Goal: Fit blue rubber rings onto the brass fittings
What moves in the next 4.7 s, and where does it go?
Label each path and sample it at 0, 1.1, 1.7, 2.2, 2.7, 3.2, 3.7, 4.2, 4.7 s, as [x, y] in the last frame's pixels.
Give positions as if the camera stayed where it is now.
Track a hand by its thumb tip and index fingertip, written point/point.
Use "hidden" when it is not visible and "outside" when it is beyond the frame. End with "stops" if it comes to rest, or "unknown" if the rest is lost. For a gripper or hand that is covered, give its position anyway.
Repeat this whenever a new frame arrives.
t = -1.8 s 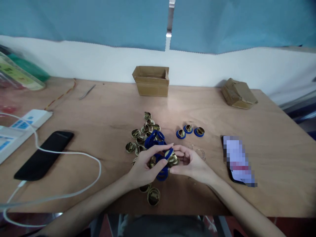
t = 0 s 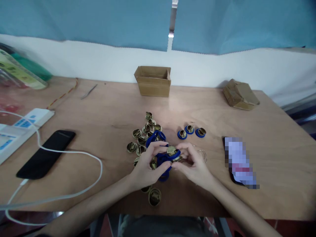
left hand: [169, 162]/[168, 145] [163, 154]/[166, 150] [160, 154]/[163, 152] [160, 156]/[166, 153] [161, 159]/[167, 157] [161, 159]/[166, 159] [161, 158]/[167, 156] [160, 159]/[166, 159] [162, 160]/[165, 157]
right hand: [171, 164]/[175, 151] [175, 160]/[176, 154] [173, 162]/[175, 156] [175, 162]/[174, 162] [177, 162]/[175, 163] [175, 162]/[174, 163] [175, 163]/[174, 164] [174, 163]/[175, 166] [172, 164]/[178, 165]

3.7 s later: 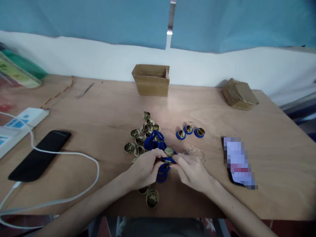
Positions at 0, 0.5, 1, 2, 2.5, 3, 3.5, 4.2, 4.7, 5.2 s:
brass fitting: [168, 155] [168, 156] [169, 157] [168, 155] [166, 155] [167, 156] [168, 157] [157, 157] [159, 158] [161, 160]
blue rubber ring: [168, 160] [168, 162] [168, 161] [169, 159] [165, 156] [167, 157] [167, 158] [159, 158] [160, 159] [160, 160]
thin wire clip: hidden hidden hidden hidden hidden [183, 153] [183, 153] [175, 161] [172, 163] [172, 160]
left hand: [159, 159]/[165, 157] [158, 160]/[164, 160] [160, 161]/[163, 158] [167, 164]/[163, 149] [167, 163]/[166, 148] [167, 164]/[167, 149] [168, 164]/[168, 149] [158, 157]/[168, 157] [165, 162]/[169, 167] [165, 161]/[168, 164]
right hand: [173, 164]/[172, 165] [172, 165]/[173, 167] [170, 166]/[176, 166] [177, 160]/[173, 154] [190, 142]/[189, 140] [183, 153]/[186, 153] [185, 148]/[191, 153] [179, 155]/[180, 161] [178, 158]/[177, 164] [176, 161]/[177, 168]

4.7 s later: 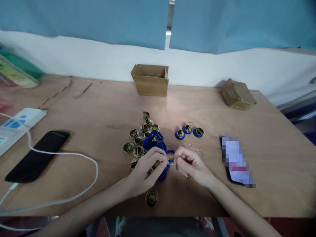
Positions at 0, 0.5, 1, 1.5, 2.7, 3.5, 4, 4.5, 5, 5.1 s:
brass fitting: [158, 158] [160, 160] [161, 161] [166, 160] [166, 161] [167, 164] [166, 166] hidden hidden hidden
blue rubber ring: [159, 159] [159, 160] [160, 161] [164, 160] [165, 161] [165, 165] hidden hidden hidden hidden
thin wire clip: [171, 162] [171, 159] [178, 157] [171, 157] hidden hidden hidden hidden hidden hidden
left hand: [164, 161]/[168, 166] [164, 160]/[167, 163] [171, 180]/[167, 156] [172, 176]/[171, 152] [173, 174]/[169, 155] [171, 173]/[173, 158] [163, 167]/[173, 160] [161, 167]/[171, 166] [161, 167]/[170, 168] [161, 167]/[170, 169]
right hand: [176, 158]/[176, 163] [175, 160]/[175, 167] [182, 156]/[182, 161] [174, 158]/[173, 164] [172, 157]/[172, 161] [168, 170]/[171, 169] [167, 171]/[169, 174] stops

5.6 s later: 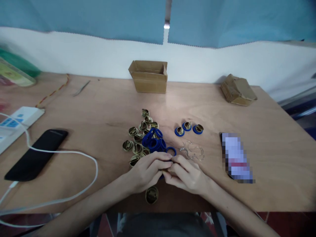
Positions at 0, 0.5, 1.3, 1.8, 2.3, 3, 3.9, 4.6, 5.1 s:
brass fitting: hidden hidden [164, 159] [167, 158] [161, 153] [171, 155] [208, 137] stops
blue rubber ring: hidden hidden [163, 159] [166, 158] [162, 153] [170, 155] [207, 138] [209, 138] [209, 138]
left hand: [162, 166]/[169, 166] [161, 164]/[168, 166] [166, 162]/[169, 154] [168, 163]/[168, 152] [162, 155]/[165, 147] [166, 161]/[168, 144] [166, 158]/[170, 150] [163, 154]/[165, 154] [164, 156]/[165, 157]
right hand: [167, 170]/[169, 172] [167, 170]/[167, 170] [170, 160]/[170, 152] [171, 158]/[170, 149] [172, 160]/[170, 154] [171, 161]/[171, 160] [211, 135]/[212, 138] [187, 150]/[187, 150] [185, 147]/[187, 152]

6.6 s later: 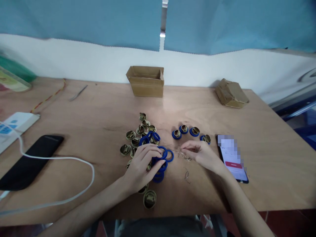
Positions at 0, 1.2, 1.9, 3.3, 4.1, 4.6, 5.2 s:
brass fitting: [150, 199] [150, 199] hidden [169, 161] [169, 153] [170, 155] [171, 153]
blue rubber ring: [162, 153] [150, 144] [153, 205] [171, 161] [170, 153] [171, 154] [173, 152]
left hand: [162, 158]/[162, 158] [152, 150]/[148, 141] [157, 210]/[158, 203] [164, 164]/[172, 162] [166, 156]/[169, 153] [165, 157]/[168, 154] [165, 155]/[169, 151]
right hand: [181, 150]/[180, 152] [179, 147]/[181, 152] [177, 151]/[178, 156] [176, 153]/[178, 152] [171, 156]/[168, 157] [173, 158]/[168, 159] [174, 156]/[171, 155]

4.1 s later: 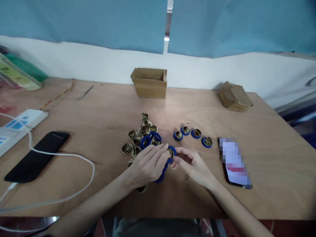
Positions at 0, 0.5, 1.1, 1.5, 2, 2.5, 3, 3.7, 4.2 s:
brass fitting: [170, 154] [170, 156] [172, 153] [175, 150] [175, 151] [175, 154] [175, 152] [173, 154] [173, 148]
blue rubber ring: [171, 153] [172, 154] [173, 152] [175, 148] [175, 150] [174, 152] [174, 151] [173, 149] [173, 146]
left hand: [167, 157]/[170, 154] [166, 157]/[168, 155] [166, 156]/[170, 151] [169, 149]/[171, 145] [169, 150]/[172, 152] [168, 151]/[170, 155] [169, 149]/[171, 153] [169, 153]/[170, 151] [168, 149]/[173, 142]
right hand: [172, 157]/[168, 157] [174, 159]/[169, 159] [175, 157]/[172, 156] [178, 153]/[175, 152] [177, 154]/[172, 153] [180, 151]/[174, 151] [179, 149]/[175, 149] [179, 149]/[177, 147] [180, 150]/[178, 146]

